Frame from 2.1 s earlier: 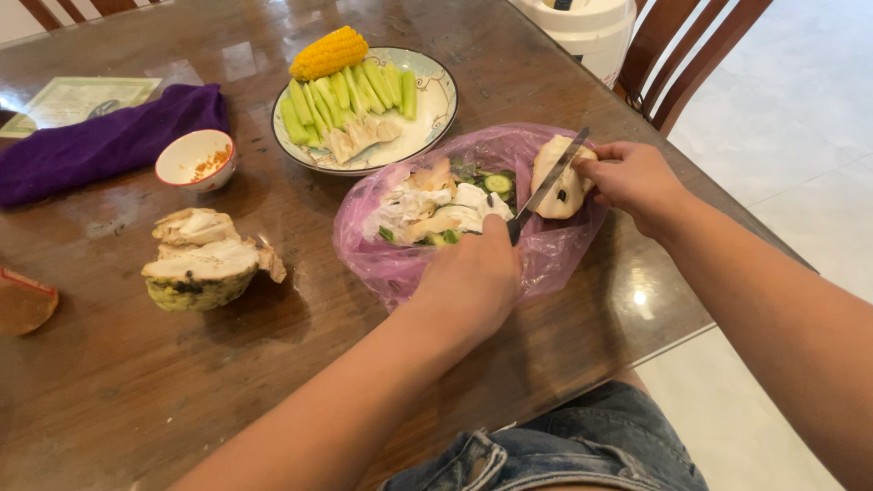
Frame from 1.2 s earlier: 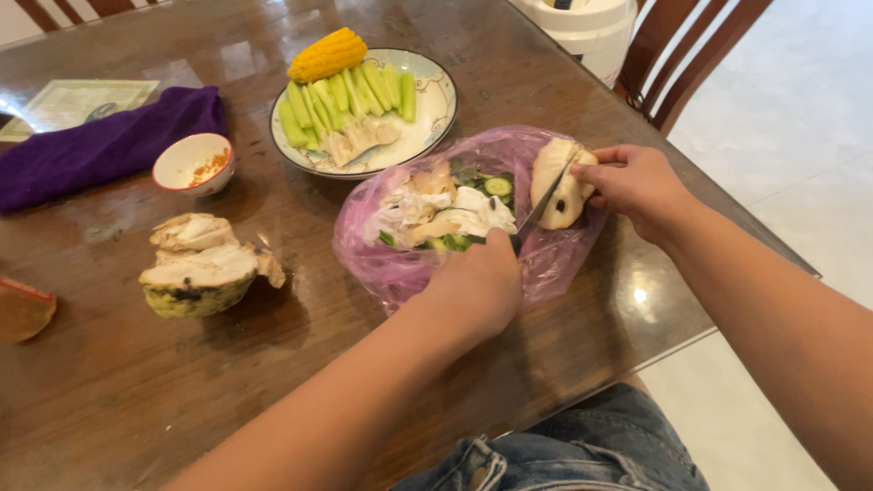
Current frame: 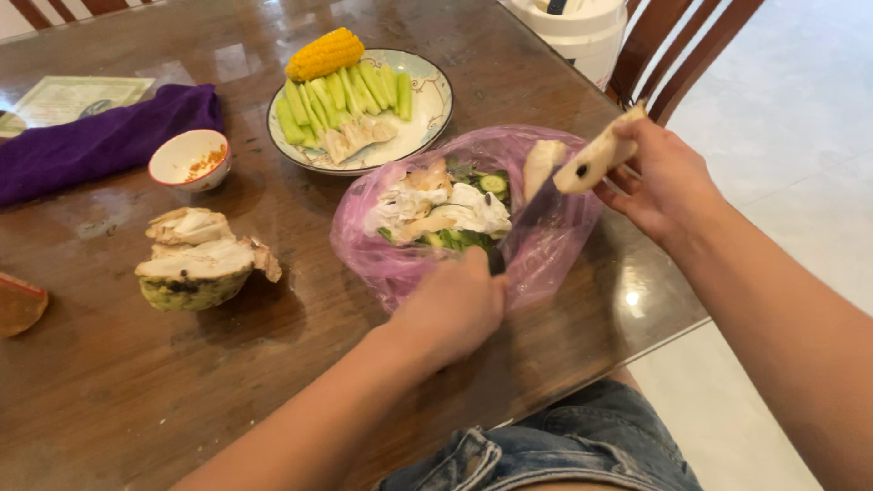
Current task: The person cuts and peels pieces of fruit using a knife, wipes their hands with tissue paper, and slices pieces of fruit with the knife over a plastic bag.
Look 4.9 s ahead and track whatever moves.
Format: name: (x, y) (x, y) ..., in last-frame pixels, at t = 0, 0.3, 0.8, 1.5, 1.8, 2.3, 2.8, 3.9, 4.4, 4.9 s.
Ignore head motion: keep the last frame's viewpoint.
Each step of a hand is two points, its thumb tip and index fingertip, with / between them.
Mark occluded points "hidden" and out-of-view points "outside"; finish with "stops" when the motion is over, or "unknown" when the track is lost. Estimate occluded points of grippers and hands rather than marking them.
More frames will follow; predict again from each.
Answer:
black-handled kitchen knife: (516, 237) (450, 184) (417, 186) (430, 194) (422, 188) (482, 179) (502, 179) stops
white fruit wedge with black seeds: (597, 154) (569, 134) (514, 199) (514, 173) (512, 189) (520, 204) (523, 190) (530, 198) (543, 189) (550, 191)
left hand: (502, 278)/(474, 275) (452, 216)/(439, 220) (417, 215)/(395, 223) (458, 198)/(456, 190) (463, 179)/(456, 182) (497, 173)/(471, 160) (508, 189)/(504, 174) (521, 207)/(493, 164) (517, 204)/(486, 155) (521, 196)/(485, 153)
right hand: (619, 131)/(622, 128) (599, 107)/(579, 123) (536, 165)/(518, 189) (545, 142)/(526, 161) (526, 165)/(512, 171) (518, 179)/(506, 188) (544, 161)/(516, 179) (541, 167)/(519, 179) (554, 159)/(525, 173) (552, 160)/(521, 175)

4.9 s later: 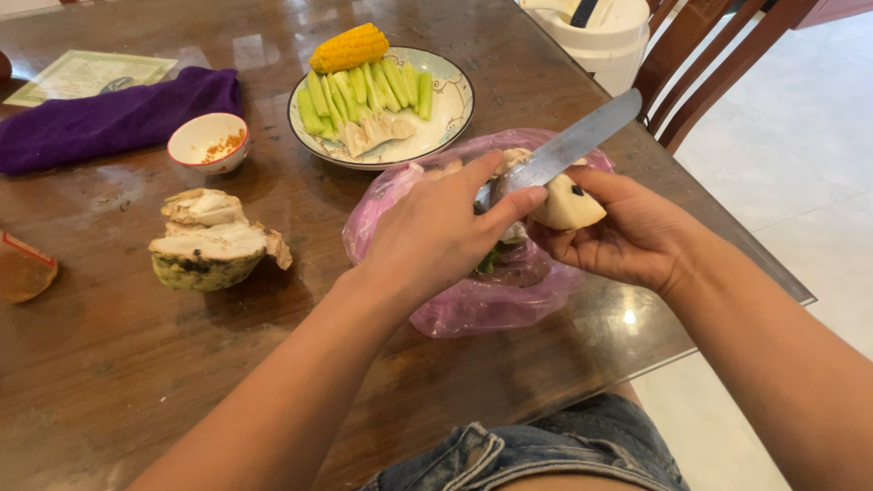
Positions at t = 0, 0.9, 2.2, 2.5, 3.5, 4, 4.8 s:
black-handled kitchen knife: (516, 185) (512, 181) (489, 193) (455, 219) (462, 227) (394, 280) (404, 281)
left hand: (535, 199)/(499, 156) (535, 191)/(501, 173) (506, 177)/(497, 179) (485, 219)/(461, 164) (456, 216)/(449, 204) (404, 250)/(383, 257) (408, 260)/(396, 265)

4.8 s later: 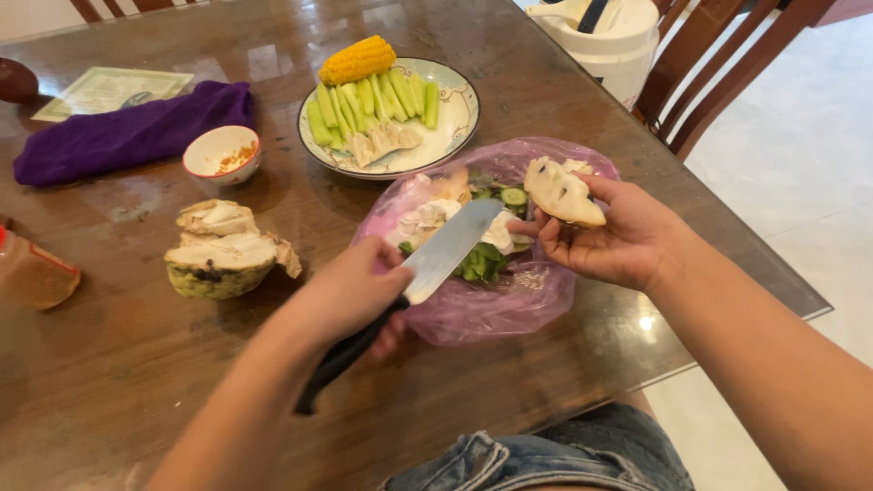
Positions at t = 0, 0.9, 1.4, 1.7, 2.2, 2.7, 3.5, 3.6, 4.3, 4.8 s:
black-handled kitchen knife: (406, 291) (434, 193) (469, 184) (490, 180) (488, 185) (473, 182) (447, 193) (456, 191) (497, 193) (497, 189)
white fruit wedge with black seeds: (561, 192) (555, 199) (584, 195) (583, 197) (563, 205) (546, 209) (536, 210) (538, 213) (545, 216) (547, 217)
crumpled white tissue: (501, 230) (501, 230) (500, 226) (502, 218) (499, 210) (493, 219) (472, 230) stops
left hand: (410, 269)/(399, 275) (432, 239)/(424, 231) (479, 233)/(457, 231) (503, 231)/(479, 219) (483, 217)/(468, 198) (465, 219)/(461, 209) (482, 208)/(477, 165) (495, 179)/(479, 165) (505, 194)/(489, 176) (509, 195)/(498, 180)
right hand: (568, 172)/(529, 186) (570, 170)/(536, 189) (600, 171)/(565, 183) (600, 174)/(567, 186) (581, 176)/(548, 195) (563, 178)/(535, 194) (546, 178)/(526, 189) (541, 182)/(524, 193) (539, 188)/(518, 186) (543, 186)/(525, 185)

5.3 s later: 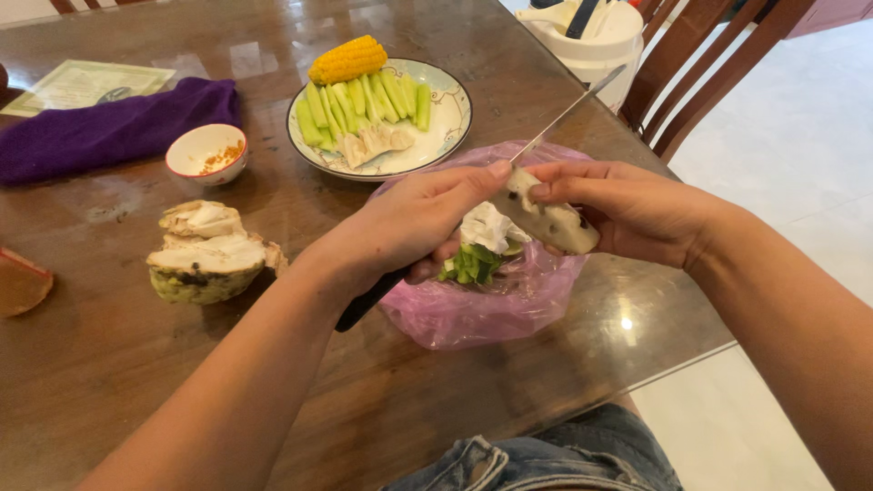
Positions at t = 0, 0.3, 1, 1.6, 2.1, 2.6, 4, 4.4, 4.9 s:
black-handled kitchen knife: (491, 180) (485, 191) (438, 187) (460, 182) (512, 184) (515, 188) (468, 202) (462, 204) (428, 208)
white fruit wedge with black seeds: (544, 214) (542, 214) (519, 186) (504, 176) (532, 193) (536, 199) (520, 191) (522, 190) (543, 187)
left hand: (499, 170)/(506, 207) (493, 164)/(465, 230) (441, 137)/(450, 192) (471, 147)/(488, 198) (523, 190)/(523, 169) (520, 194)/(516, 177) (464, 143)/(480, 190) (451, 143)/(474, 192) (420, 147)/(438, 194)
right hand: (541, 190)/(511, 183) (539, 197)/(513, 192) (558, 144)/(527, 188) (552, 140)/(512, 188) (540, 156)/(517, 191) (538, 169)/(515, 201) (538, 166)/(507, 193) (543, 163)/(515, 185) (560, 160)/(522, 181)

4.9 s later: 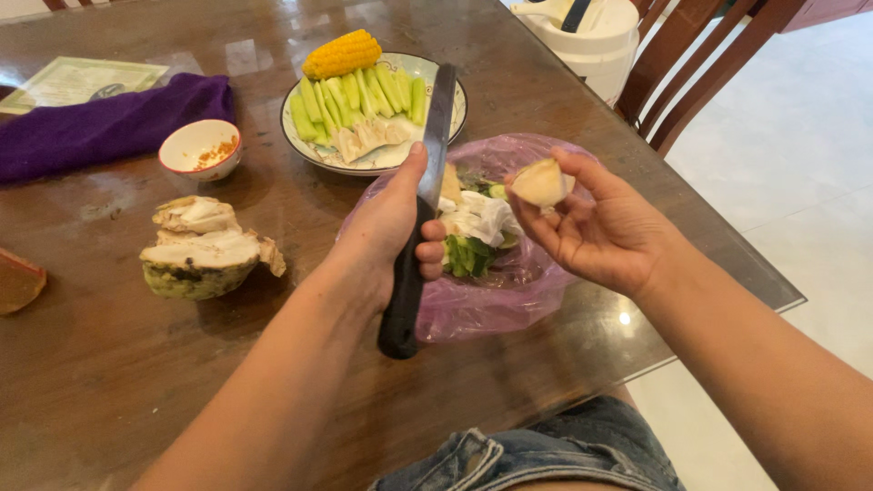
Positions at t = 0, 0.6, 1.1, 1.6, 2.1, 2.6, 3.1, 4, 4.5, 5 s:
black-handled kitchen knife: (426, 205) (528, 180) (532, 186) (530, 182) (529, 177) (532, 162) (483, 180) (526, 195) (522, 194) (526, 184)
white fruit wedge with black seeds: (540, 183) (553, 169) (550, 158) (551, 155) (546, 166) (552, 169) (543, 175) (537, 177) (537, 170) (546, 160)
left hand: (417, 143)/(435, 190) (545, 165)/(542, 167) (561, 193)/(538, 177) (565, 188)/(536, 182) (543, 180)/(535, 185) (542, 173)/(539, 155) (499, 177)/(499, 165) (544, 205)/(533, 175) (561, 203)/(545, 158) (554, 196)/(542, 178)
right hand: (557, 155)/(520, 178) (569, 141)/(535, 166) (573, 149)/(535, 167) (569, 142)/(535, 159) (568, 149)/(527, 173) (567, 144)/(525, 170) (562, 148)/(525, 176) (549, 158)/(529, 175) (558, 150)/(527, 178) (557, 152)/(528, 174)

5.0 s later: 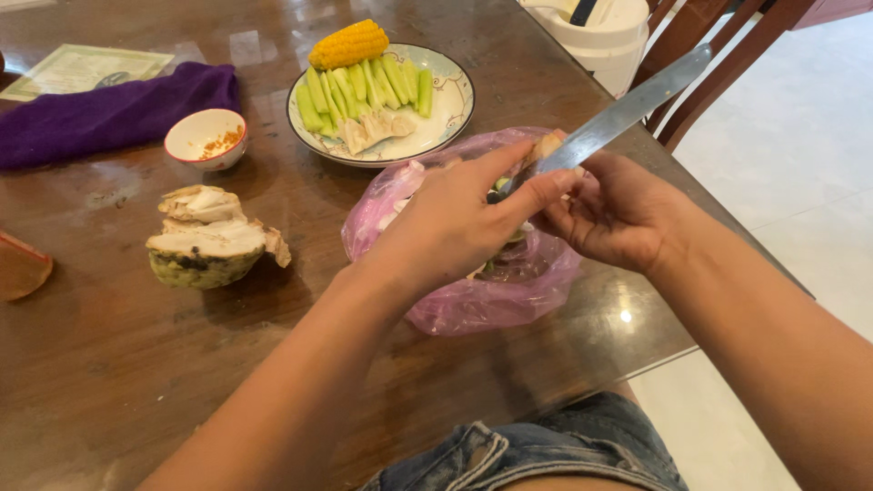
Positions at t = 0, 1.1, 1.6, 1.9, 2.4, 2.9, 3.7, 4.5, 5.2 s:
black-handled kitchen knife: (532, 173) (544, 154) (538, 150) (535, 153) (513, 149) (491, 161) (440, 187) (430, 199) (461, 191)
white fruit wedge with black seeds: (552, 151) (557, 165) (556, 161) (553, 161) (544, 161) (533, 165) (492, 149) (473, 161) (512, 192)
left hand: (561, 186)/(549, 168) (551, 157)/(548, 139) (542, 147)/(552, 142) (540, 143)/(548, 143) (515, 114)/(519, 182) (494, 112)/(500, 172) (417, 126)/(440, 197) (402, 139)/(429, 203) (451, 128)/(475, 179)
right hand: (563, 143)/(533, 165) (569, 143)/(538, 162) (584, 133)/(543, 155) (578, 128)/(542, 145) (575, 128)/(538, 144) (562, 124)/(537, 144) (556, 159)/(524, 150) (518, 173)/(506, 193) (530, 166)/(519, 174)

